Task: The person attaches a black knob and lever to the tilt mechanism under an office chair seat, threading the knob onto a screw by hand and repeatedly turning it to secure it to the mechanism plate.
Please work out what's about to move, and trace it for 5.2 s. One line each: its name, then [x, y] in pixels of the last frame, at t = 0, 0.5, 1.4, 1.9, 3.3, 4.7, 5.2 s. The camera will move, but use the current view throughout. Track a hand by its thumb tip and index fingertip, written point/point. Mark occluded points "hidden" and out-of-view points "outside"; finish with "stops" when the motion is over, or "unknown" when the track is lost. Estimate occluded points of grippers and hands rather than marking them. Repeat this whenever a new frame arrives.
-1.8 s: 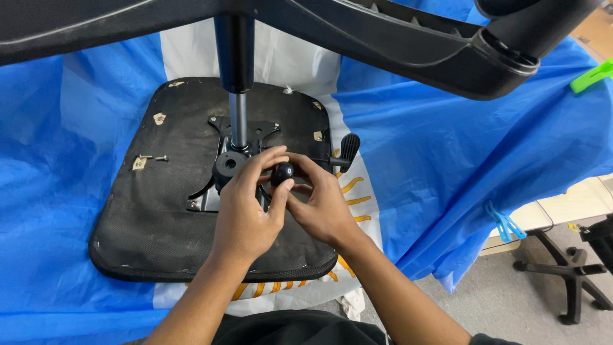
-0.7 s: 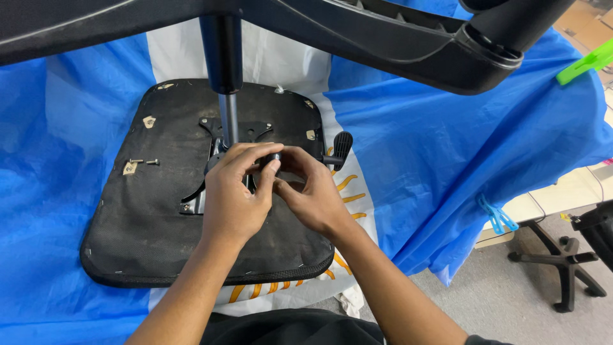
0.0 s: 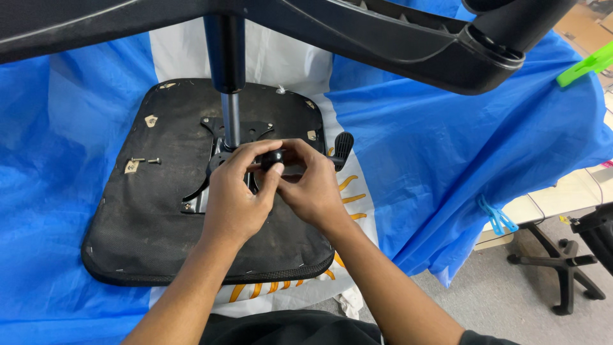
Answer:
left hand: [282, 165]/[281, 144] [275, 165]/[276, 143] [288, 168]/[287, 154] [290, 165]/[289, 146] [277, 162]/[275, 141] [287, 166]/[285, 144] [283, 166]/[281, 141]
right hand: [266, 174]/[273, 150] [267, 179]/[272, 154] [268, 178]/[273, 158] [272, 174]/[286, 162] [268, 180]/[270, 151] [272, 175]/[283, 156] [269, 177]/[270, 147]

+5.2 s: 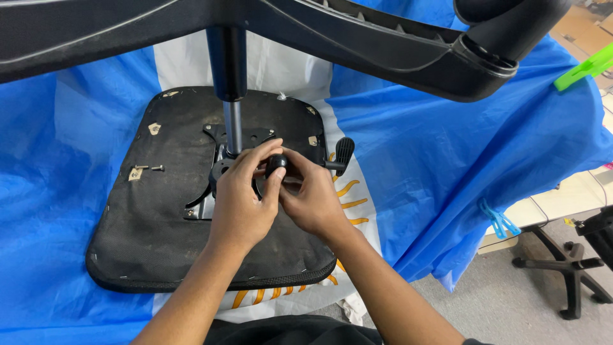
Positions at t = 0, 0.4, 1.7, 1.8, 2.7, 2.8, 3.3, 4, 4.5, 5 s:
left hand: [286, 170]/[284, 145] [290, 175]/[291, 153] [283, 168]/[281, 144] [283, 168]/[283, 151] [291, 171]/[276, 161] [289, 169]/[277, 161] [287, 172]/[281, 154] [291, 174]/[287, 157] [291, 172]/[280, 149] [293, 170]/[286, 147]
right hand: [272, 180]/[272, 151] [275, 183]/[277, 158] [275, 186]/[274, 161] [270, 183]/[277, 164] [268, 188]/[280, 172] [271, 185]/[279, 168] [265, 183]/[285, 168] [272, 184]/[279, 165] [271, 181]/[280, 165] [276, 179]/[281, 154]

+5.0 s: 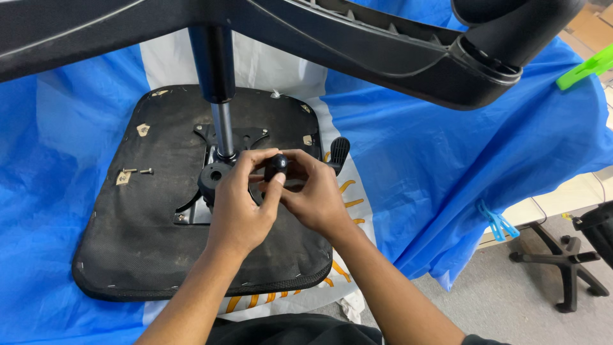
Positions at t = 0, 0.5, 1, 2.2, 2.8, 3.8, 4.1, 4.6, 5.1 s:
black-handled screwdriver: [277, 167] [286, 174] [277, 175] [271, 177] [264, 178] [266, 174] [272, 173] [267, 180] [267, 179]
left hand: [285, 175]/[277, 151] [291, 183]/[285, 151] [295, 176]/[282, 157] [285, 182]/[281, 154] [279, 182]/[270, 162] [279, 180]/[272, 154] [279, 180]/[278, 154] [285, 183]/[273, 170] [283, 180]/[279, 163]
right hand: [268, 184]/[272, 158] [278, 193]/[270, 165] [269, 195]/[275, 176] [261, 189]/[273, 163] [262, 189]/[268, 170] [257, 192]/[267, 170] [264, 187]/[269, 160] [263, 193]/[276, 172] [257, 191]/[285, 176]

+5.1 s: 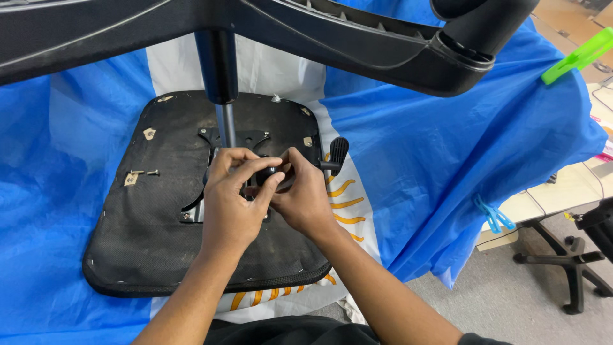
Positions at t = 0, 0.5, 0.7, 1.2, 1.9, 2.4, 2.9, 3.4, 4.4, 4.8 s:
black-handled screwdriver: [267, 176] [265, 173] [268, 174] [270, 180] [266, 169] [260, 170] [262, 161] [265, 163] [257, 158] [257, 158]
metal screw: [152, 172] [152, 172] [152, 172] [152, 172] [152, 172] [146, 177] [142, 180] hidden hidden [296, 186]
left hand: [282, 176]/[278, 160] [281, 177]/[275, 154] [279, 177]/[277, 154] [285, 185]/[278, 164] [196, 174]/[204, 164] [162, 193]/[166, 180] [134, 188]/[130, 171] [161, 184]/[161, 178] [276, 185]/[271, 181] [270, 184]/[272, 173]
right hand: [258, 189]/[285, 173] [262, 188]/[275, 170] [265, 186]/[271, 161] [263, 192]/[279, 175] [250, 189]/[273, 172] [248, 189]/[267, 174] [248, 179]/[268, 166] [256, 180]/[272, 166] [286, 178]/[277, 183] [306, 185]/[300, 181]

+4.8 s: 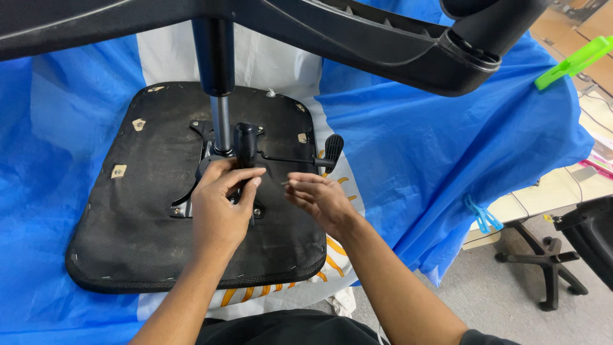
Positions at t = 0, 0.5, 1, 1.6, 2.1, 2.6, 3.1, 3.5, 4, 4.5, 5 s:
black-handled screwdriver: [246, 151] [246, 151] [246, 151] [278, 161] [329, 146] [328, 147] [326, 147] [327, 148] [329, 148] [318, 148] [310, 146]
metal screw: [285, 183] [306, 182] [306, 182] [307, 183] [307, 183] [307, 183] [307, 183] [307, 183] [307, 183] hidden hidden
left hand: [259, 180]/[262, 168] [260, 174]/[252, 176] [264, 176]/[256, 175] [283, 180]/[269, 178] [302, 125]/[296, 119] [307, 56]/[304, 58] [317, 46]/[315, 59] [312, 111]/[313, 111] [302, 150]/[306, 145] [318, 170]/[311, 146] [309, 165]/[304, 147]
right hand: [297, 182]/[291, 178] [307, 185]/[309, 180] [307, 188]/[305, 182] [314, 167]/[305, 156] [323, 145]/[334, 125] [321, 148]/[332, 128] [320, 150]/[332, 129] [320, 150]/[332, 129] [326, 155]/[331, 129] [303, 159]/[322, 144] [323, 152]/[308, 127]

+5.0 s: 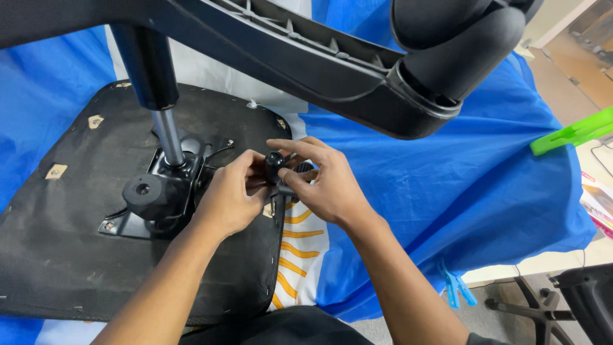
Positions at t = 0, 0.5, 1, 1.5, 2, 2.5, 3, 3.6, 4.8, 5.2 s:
black-handled screwdriver: [275, 165] [288, 170] [299, 170] [289, 165] [294, 168] [289, 167] stops
left hand: [274, 186]/[271, 164] [286, 187]/[277, 158] [295, 185]/[297, 158] [286, 178]/[278, 158] [284, 187]/[289, 157] [288, 187]/[283, 157] [298, 193]/[285, 161] [288, 183]/[282, 156] [281, 183]/[288, 156] [284, 183]/[283, 156]
right hand: [285, 176]/[271, 145] [269, 180]/[281, 156] [294, 168]/[296, 154] [286, 172]/[284, 148] [278, 178]/[305, 168] [276, 175]/[293, 163] [275, 173]/[288, 157] [277, 171]/[294, 158] [272, 174]/[296, 159] [272, 174]/[293, 159]

